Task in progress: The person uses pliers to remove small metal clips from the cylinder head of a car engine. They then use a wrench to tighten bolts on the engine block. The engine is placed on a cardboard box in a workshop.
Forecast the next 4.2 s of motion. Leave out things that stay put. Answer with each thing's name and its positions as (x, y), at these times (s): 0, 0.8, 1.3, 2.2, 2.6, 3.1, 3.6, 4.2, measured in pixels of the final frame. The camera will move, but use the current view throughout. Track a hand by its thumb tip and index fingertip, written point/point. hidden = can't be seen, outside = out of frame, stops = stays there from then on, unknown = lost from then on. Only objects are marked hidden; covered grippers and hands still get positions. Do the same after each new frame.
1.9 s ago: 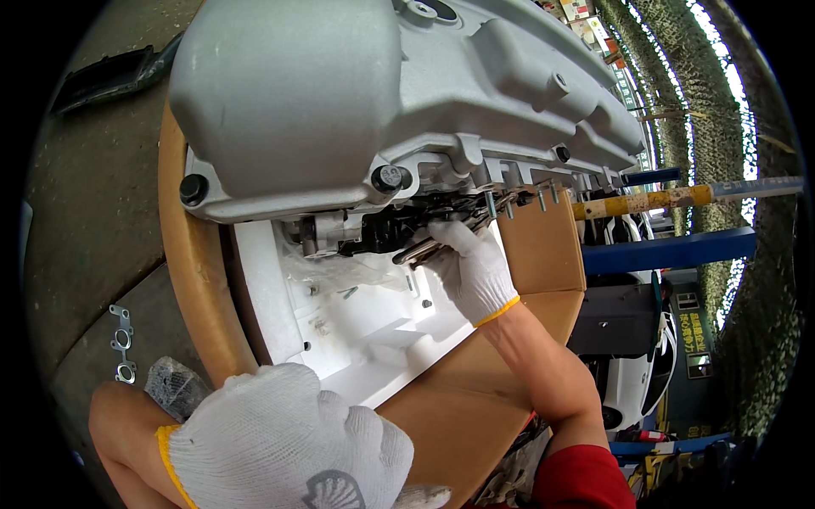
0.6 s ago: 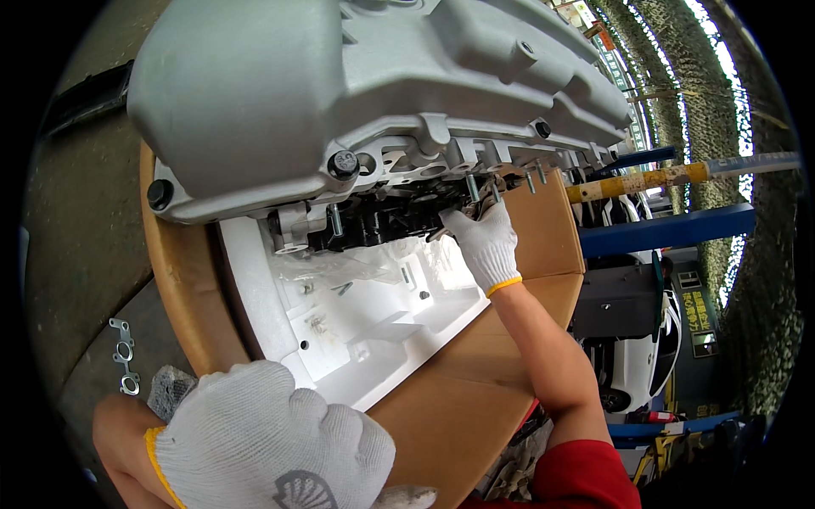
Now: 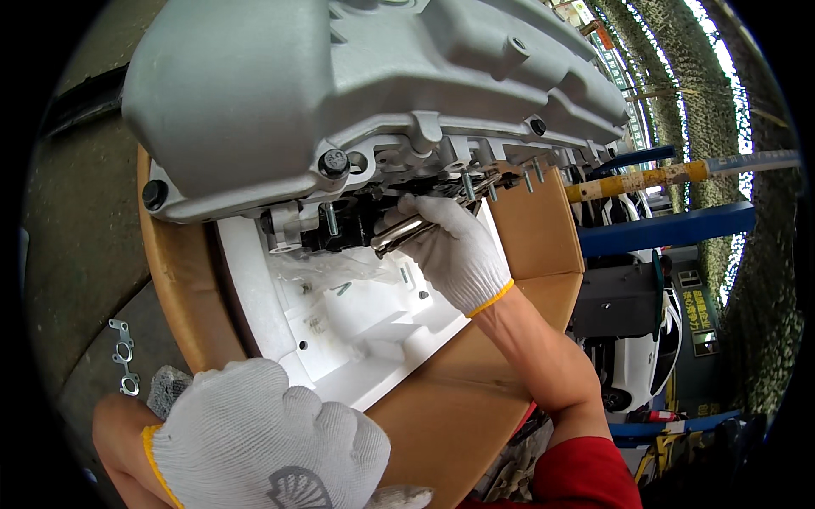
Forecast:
silver locking pliers: (430, 219) (452, 218) (465, 217) (423, 215) (447, 249) (475, 290) (503, 293) (506, 298)
threaded metal stud: (492, 190) (493, 193) (493, 192) hidden hidden (470, 177) (461, 177) hidden
left hand: (365, 499)/(314, 457) (359, 507)/(309, 435) (379, 503)/(355, 432) (387, 487)/(314, 455) (423, 478)/(418, 439) (394, 372)/(380, 330) (460, 155)/(437, 179) (460, 158)/(457, 193)
right hand: (425, 200)/(409, 200) (432, 212)/(443, 213) (444, 211)/(466, 207) (426, 192)/(418, 188) (413, 261)/(409, 227) (454, 273)/(433, 258) (496, 297)/(485, 272) (507, 285)/(495, 273)

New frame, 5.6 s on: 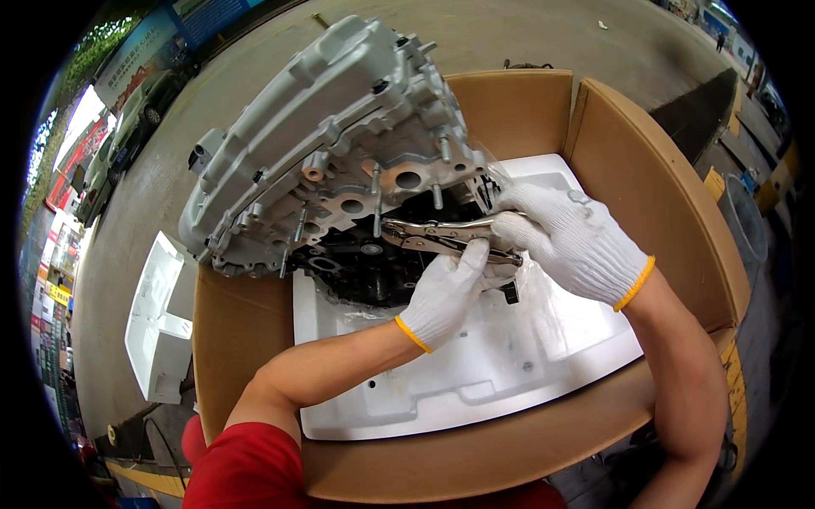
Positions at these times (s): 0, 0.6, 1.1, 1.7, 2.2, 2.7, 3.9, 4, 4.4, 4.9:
silver locking pliers: (448, 238) (460, 224) (473, 224) (467, 216) (471, 216) (475, 232) (454, 217) (453, 217) (467, 228) (455, 218)
threaded metal stud: (377, 224) (377, 224) (377, 224) (377, 224) (385, 226) (406, 228) (371, 223) (371, 224) (395, 228) (363, 217)
left hand: (475, 233)/(507, 248) (493, 234)/(515, 258) (498, 227)/(511, 261) (498, 220)/(498, 272) (505, 227)/(506, 258) (476, 269)/(478, 264) (468, 219)/(497, 251) (466, 220)/(497, 252) (371, 230)/(417, 246) (388, 230)/(407, 251)
right hand: (520, 238)/(505, 223) (499, 236)/(488, 177) (519, 249)/(508, 184) (537, 229)/(506, 171) (537, 235)/(526, 184) (505, 272)/(523, 234) (526, 219)/(502, 184) (526, 220)/(510, 192) (506, 254)/(518, 231) (526, 228)/(501, 185)

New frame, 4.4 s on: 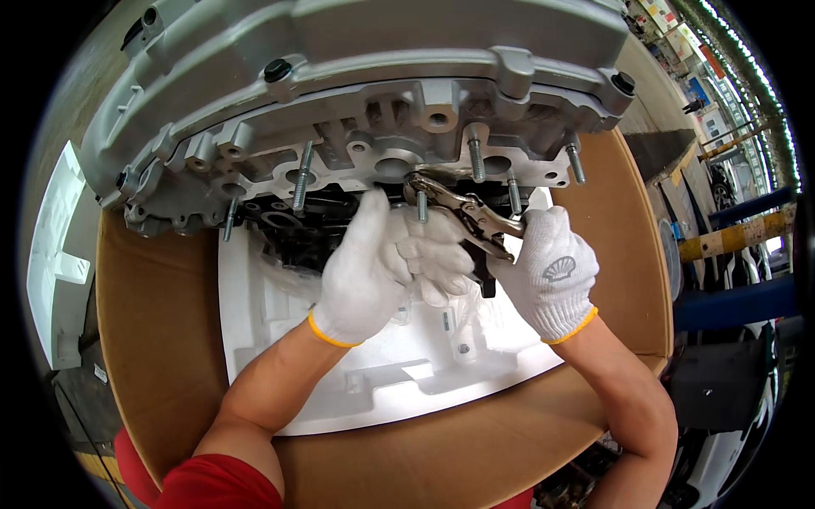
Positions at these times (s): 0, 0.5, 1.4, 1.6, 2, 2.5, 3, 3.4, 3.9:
silver locking pliers: (469, 213) (476, 207) (501, 237) (480, 269) (443, 335) stops
threaded metal stud: (422, 205) (422, 195) (427, 197) (424, 190) (423, 183) (421, 182) (423, 182) (419, 198) (405, 182)
left hand: (390, 200)/(450, 238) (415, 206)/(438, 241) (406, 199)/(450, 215) (404, 196)/(444, 214) (416, 194)/(440, 224) (405, 194)/(441, 218) (421, 199)/(440, 231) (405, 183)/(440, 204) (394, 175)/(416, 218)
right hand: (503, 251)/(527, 234) (538, 235)/(550, 194) (504, 252)/(566, 238) (517, 276)/(564, 267) (488, 306)/(521, 300) (491, 302)/(519, 296) (488, 305)/(515, 298) stops

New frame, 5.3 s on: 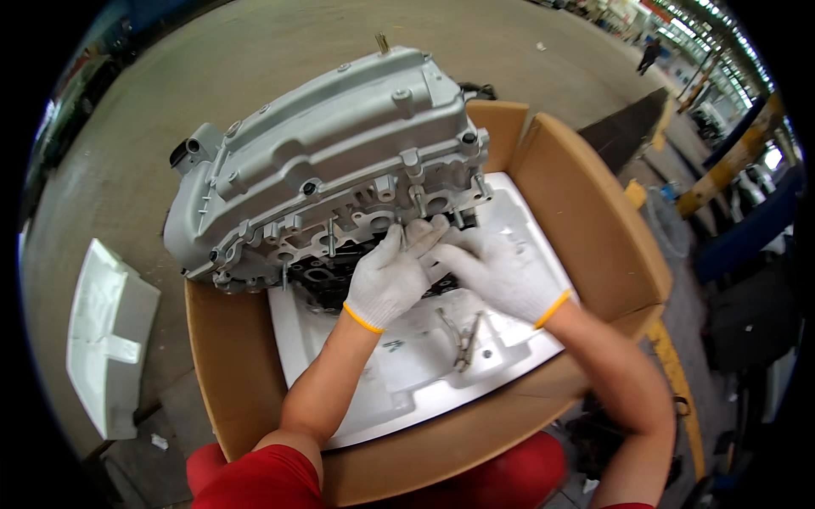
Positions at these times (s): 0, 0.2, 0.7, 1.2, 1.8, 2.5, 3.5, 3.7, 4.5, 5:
threaded metal stud: (401, 230) (407, 229) (420, 227) (432, 225) (428, 223) hidden (405, 229) (407, 226) hidden hidden
left hand: (389, 224)/(422, 225) (422, 233)/(453, 231) (421, 238)/(437, 230) (423, 235)/(441, 225) (421, 230)/(440, 224) (414, 244)/(434, 232) (397, 233)/(422, 226) (398, 234)/(428, 227) (395, 224)/(415, 223) (399, 228)/(432, 220)
right hand: (440, 251)/(441, 258) (423, 249)/(445, 255) (420, 245)/(428, 238) (424, 248)/(428, 242) (422, 242)/(431, 240) (416, 243)/(433, 237) (406, 241)/(425, 245) (410, 249)/(425, 247) (409, 230)/(402, 250) (412, 248)/(424, 240)

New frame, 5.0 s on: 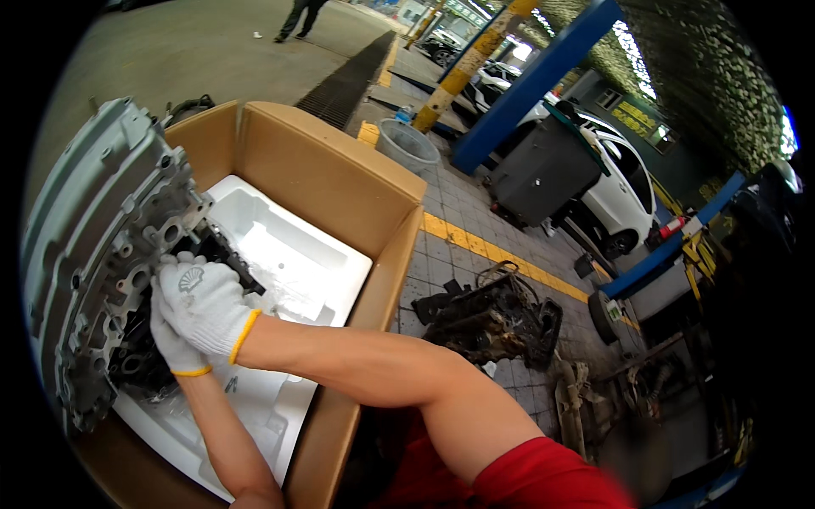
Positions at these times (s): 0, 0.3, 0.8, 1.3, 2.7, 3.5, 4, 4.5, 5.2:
left hand: (152, 283)/(171, 258) (145, 284)/(162, 268) (148, 280)/(167, 260) (145, 275)/(159, 244) (157, 276)/(165, 267) (172, 275)/(181, 265) (170, 272)/(186, 249) (175, 272)/(183, 264) (172, 276)/(192, 257)
right hand: (169, 294)/(174, 280) (157, 279)/(166, 281) (162, 284)/(172, 281) (157, 285)/(160, 264) (163, 284)/(168, 296) (179, 285)/(188, 288) (172, 279)/(179, 270) (173, 278)/(177, 288) (178, 287)/(189, 275)

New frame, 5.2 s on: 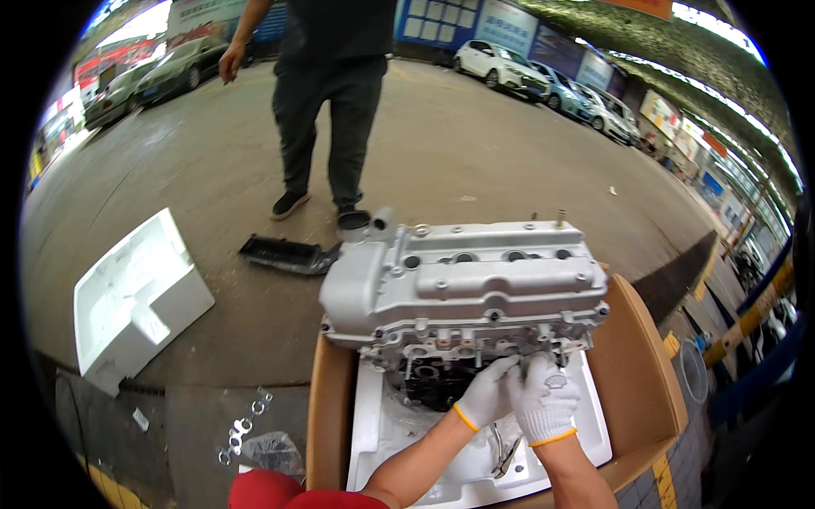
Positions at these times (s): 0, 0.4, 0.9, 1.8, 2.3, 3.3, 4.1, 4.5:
left hand: (512, 358)/(538, 361) (527, 355)/(553, 354) (531, 355)/(548, 352) (529, 353)/(540, 351) (527, 354)/(543, 353) (528, 356)/(551, 354) (529, 351)/(543, 356) (523, 355)/(539, 352)

